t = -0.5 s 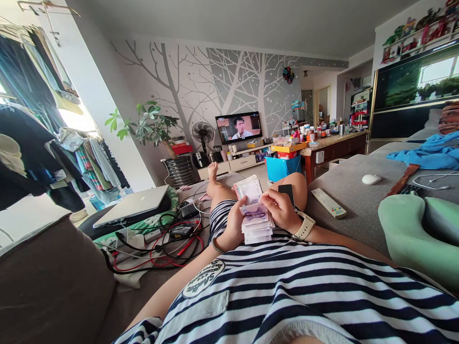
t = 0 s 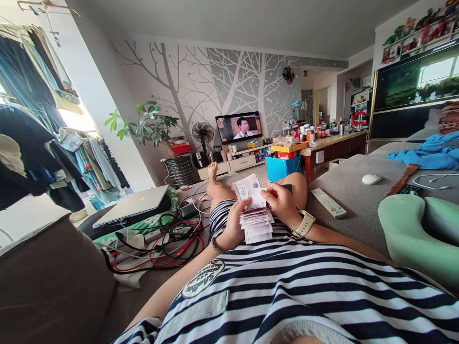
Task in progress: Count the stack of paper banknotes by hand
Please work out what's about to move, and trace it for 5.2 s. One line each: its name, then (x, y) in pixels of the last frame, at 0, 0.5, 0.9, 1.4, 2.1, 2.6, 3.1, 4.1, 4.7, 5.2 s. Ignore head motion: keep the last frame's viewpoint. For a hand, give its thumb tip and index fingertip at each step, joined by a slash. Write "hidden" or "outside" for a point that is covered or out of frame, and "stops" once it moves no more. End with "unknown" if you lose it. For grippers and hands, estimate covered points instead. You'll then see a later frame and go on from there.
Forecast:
right hand: (261, 191)/(269, 199) (261, 195)/(264, 203) (261, 196)/(263, 204) (260, 197)/(262, 204) (263, 195)/(263, 206) (259, 193)/(268, 199) (263, 191)/(270, 201) (261, 195)/(264, 202) stops

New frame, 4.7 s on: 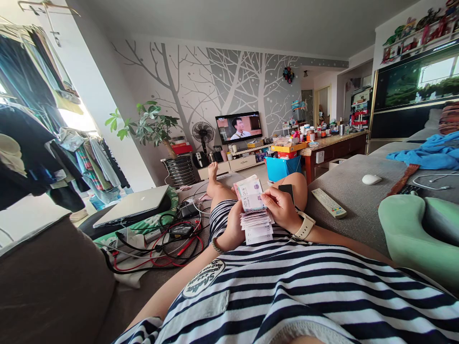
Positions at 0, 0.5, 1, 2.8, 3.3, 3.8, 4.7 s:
left hand: (257, 203)/(255, 193) (257, 205)/(253, 192) (256, 204)/(252, 191) (254, 201)/(255, 200) (257, 213)/(251, 203) (250, 190)/(254, 189) (248, 190)/(255, 192)
right hand: (262, 196)/(262, 203) (263, 196)/(262, 204) (263, 196)/(263, 204) (261, 195)/(266, 203) (258, 198)/(264, 203) (256, 203)/(260, 210) (258, 203)/(261, 212)

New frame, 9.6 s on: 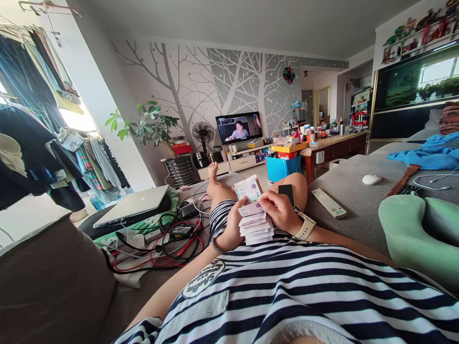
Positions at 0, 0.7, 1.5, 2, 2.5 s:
right hand: (259, 201)/(259, 207) (260, 194)/(268, 200) (261, 196)/(264, 203) (261, 197)/(261, 202) (261, 197)/(260, 202)

